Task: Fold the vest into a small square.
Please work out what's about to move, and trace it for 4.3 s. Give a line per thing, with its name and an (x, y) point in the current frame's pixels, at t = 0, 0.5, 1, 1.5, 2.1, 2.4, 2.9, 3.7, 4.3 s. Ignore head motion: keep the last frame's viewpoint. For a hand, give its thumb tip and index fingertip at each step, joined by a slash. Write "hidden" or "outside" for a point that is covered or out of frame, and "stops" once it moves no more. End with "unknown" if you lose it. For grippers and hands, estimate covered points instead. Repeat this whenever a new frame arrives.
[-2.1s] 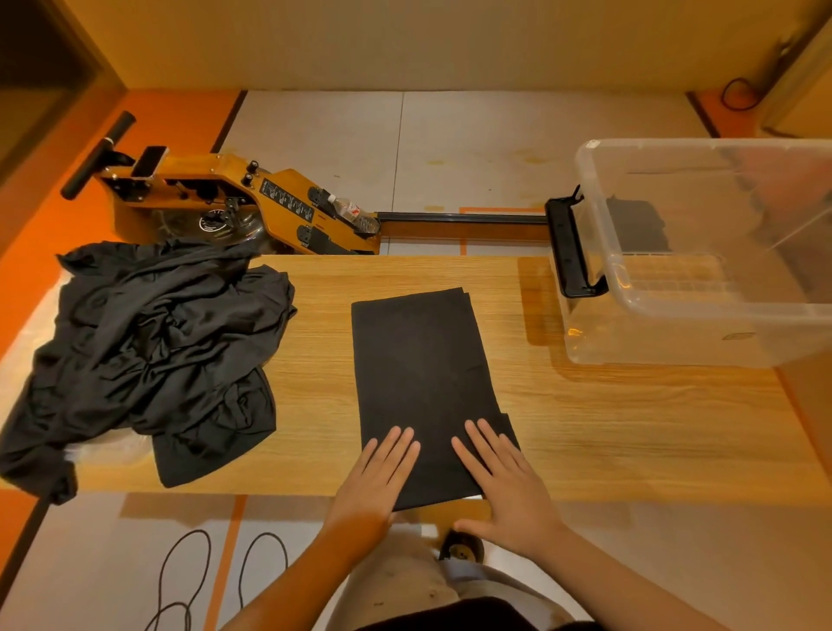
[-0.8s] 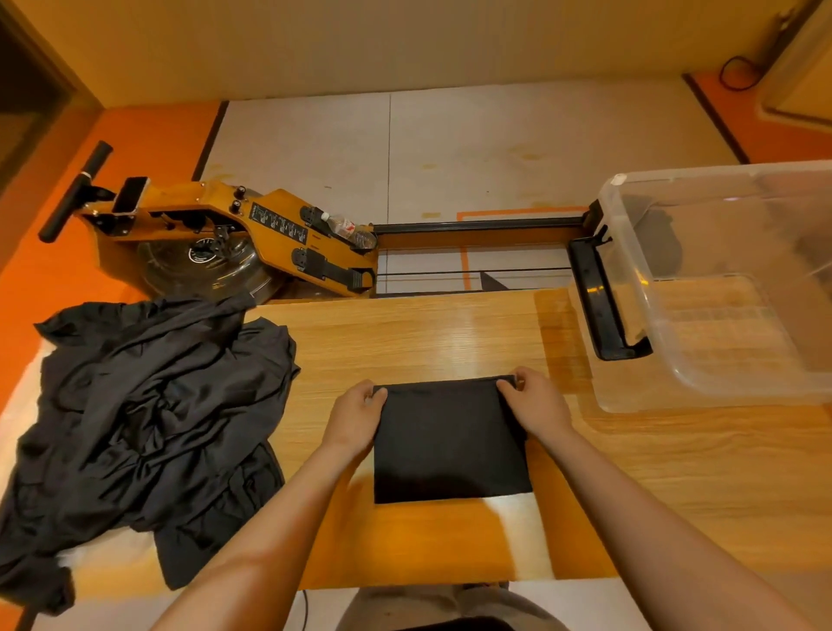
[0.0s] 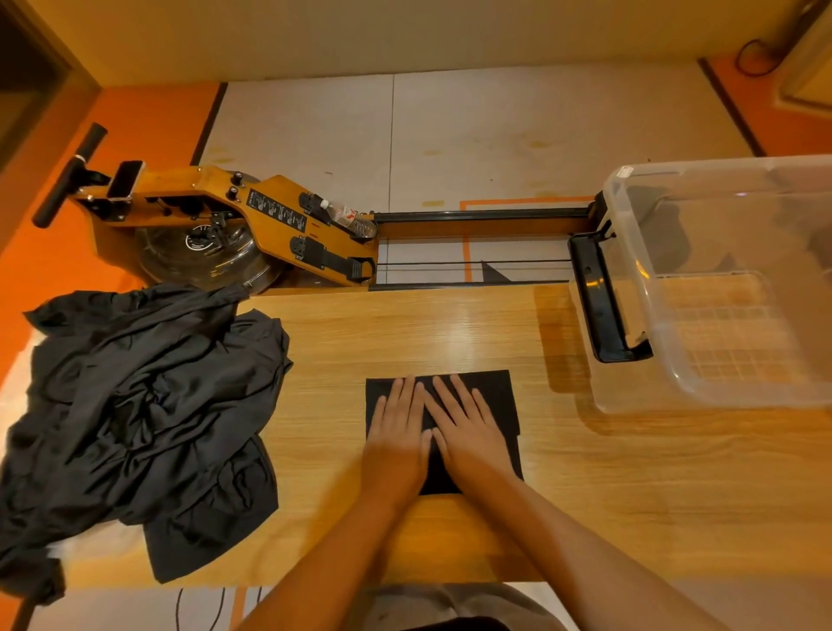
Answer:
black vest (first): (442, 429) (441, 430) (444, 433) (449, 438) (428, 434) (436, 452) (445, 483) (450, 531) (445, 484)
left hand: (427, 431)/(417, 391) (417, 421)/(399, 384) (422, 456)/(406, 420) (424, 465)/(411, 421) (425, 475)/(412, 433) (418, 486)/(416, 436) (457, 579)/(427, 491) (391, 590)/(433, 550) (392, 459)/(404, 448)
right hand: (435, 431)/(431, 394) (471, 397)/(478, 365) (437, 464)/(436, 430) (477, 476)/(479, 438) (443, 466)/(443, 424) (455, 482)/(470, 435) (443, 571)/(452, 491) (503, 590)/(480, 558) (468, 447)/(472, 443)

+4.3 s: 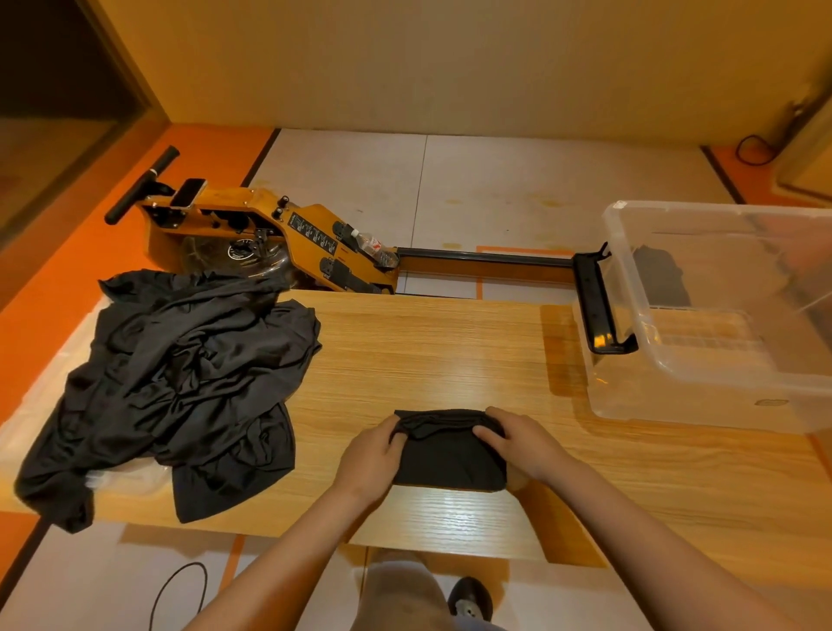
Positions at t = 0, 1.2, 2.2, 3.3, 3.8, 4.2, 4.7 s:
black vest (first): (449, 450) (440, 444) (496, 366) (553, 336) stops
left hand: (402, 428)/(413, 423) (432, 446)/(423, 411) (481, 362)/(470, 322) (534, 347)/(539, 317) (515, 361)/(515, 324) (486, 396)/(474, 352) (393, 390)/(381, 342)
right hand: (471, 425)/(474, 426) (442, 446)/(440, 415) (477, 406)/(494, 368) (526, 386)/(540, 359) (529, 395)/(542, 363) (515, 417)/(523, 379) (438, 378)/(448, 331)

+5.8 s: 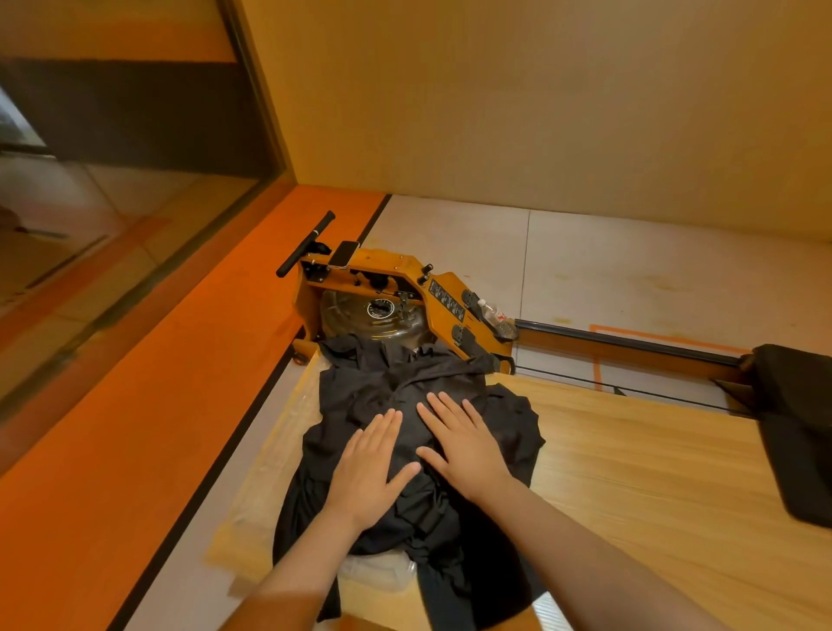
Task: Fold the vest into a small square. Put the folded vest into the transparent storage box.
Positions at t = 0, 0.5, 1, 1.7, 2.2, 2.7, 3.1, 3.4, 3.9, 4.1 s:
black V-neck vest (second): (416, 449) (420, 456) (565, 424) (821, 280) (689, 371) (608, 490) (596, 508) (616, 507) (720, 509) (772, 500)
left hand: (420, 460)/(398, 406) (426, 421)/(414, 406) (565, 295)/(560, 318) (727, 94)/(710, 153) (709, 205)/(702, 231) (600, 510)/(567, 473) (608, 598)/(615, 549) (620, 572)/(618, 577) (725, 430)/(716, 449) (785, 372)/(780, 393)
right hand: (418, 444)/(420, 407) (438, 384)/(433, 393) (616, 275)/(613, 308) outside (805, 251)/(798, 275) (653, 537)/(658, 522) (612, 616)/(634, 606) (662, 592)/(680, 605) (825, 480)/(808, 492) outside

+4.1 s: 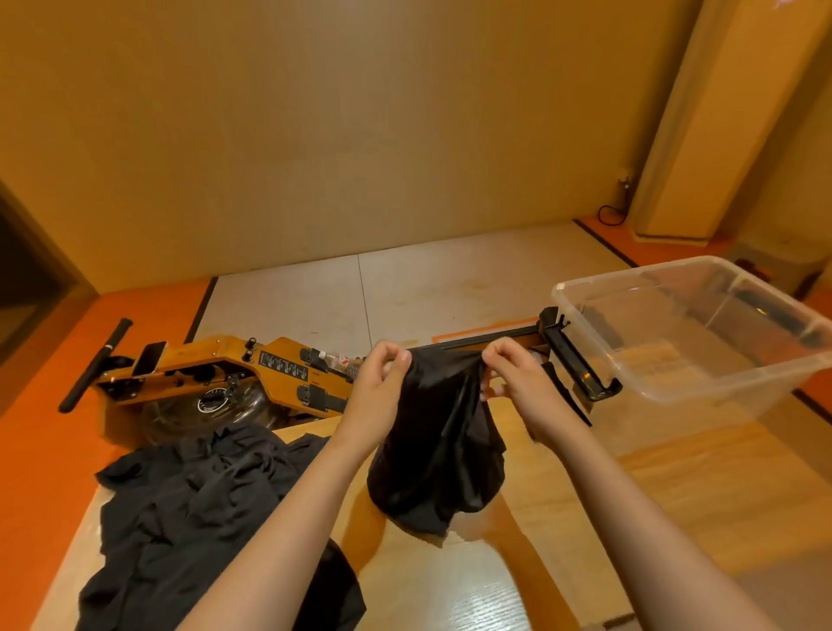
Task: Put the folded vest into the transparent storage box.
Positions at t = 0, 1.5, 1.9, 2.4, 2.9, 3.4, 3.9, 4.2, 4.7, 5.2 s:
black V-neck vest (second): (437, 442) (373, 489) (353, 504) (343, 516) (357, 490) (389, 489) (385, 491) (374, 490) (368, 482) (373, 460)
left hand: (408, 349)/(413, 364) (298, 525)/(288, 522) (266, 553)/(262, 566) (232, 573)/(229, 567) (293, 529)/(287, 513) (333, 539)/(332, 516) (309, 520)/(311, 527) (284, 490)/(288, 492) (274, 470)/(274, 464) (261, 423)/(263, 415)
right hand: (482, 349)/(481, 366) (417, 482)/(413, 486) (390, 503)/(377, 479) (368, 466)/(375, 468) (380, 410)/(397, 426) (441, 473)/(434, 453) (438, 473)/(436, 475) (425, 458)/(431, 460) (424, 423)/(418, 421) (435, 400)/(431, 398)

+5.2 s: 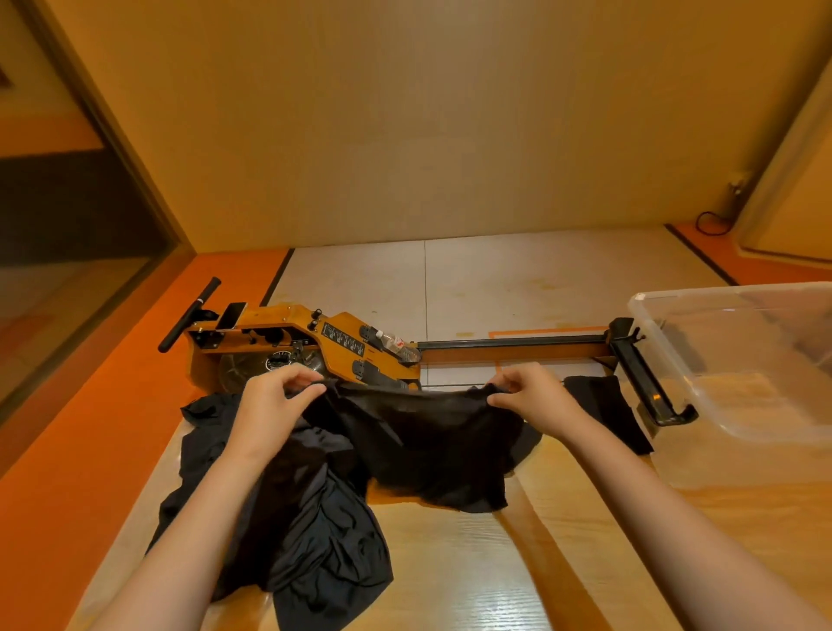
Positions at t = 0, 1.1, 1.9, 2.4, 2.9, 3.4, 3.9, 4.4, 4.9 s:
black V-neck vest (second): (419, 442) (514, 208) (524, 232) (572, 288) (569, 436) (516, 409) (466, 390) (458, 408) (458, 442)
left hand: (322, 388)/(325, 382) outside outside outside unknown
right hand: (487, 396)/(483, 394) outside outside outside unknown

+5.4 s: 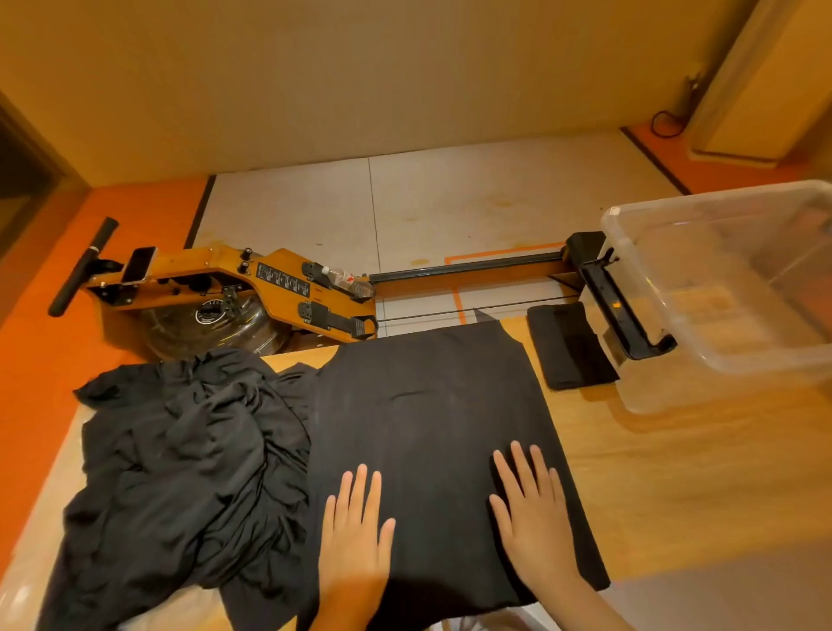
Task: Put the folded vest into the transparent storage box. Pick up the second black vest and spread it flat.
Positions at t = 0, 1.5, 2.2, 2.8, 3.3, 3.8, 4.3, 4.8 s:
black V-neck vest (second): (435, 462) (449, 478) (448, 511) (448, 541) (449, 513) (446, 509) (446, 528) (448, 544)
left hand: (387, 508)/(374, 471) (331, 602)/(308, 598) (300, 610)/outside outside outside outside outside outside
right hand: (498, 485)/(501, 465) (606, 554)/(629, 548) (614, 556)/(625, 539) outside (589, 605)/(595, 626) (611, 601)/(606, 625) (618, 629)/(615, 619) (635, 627)/outside

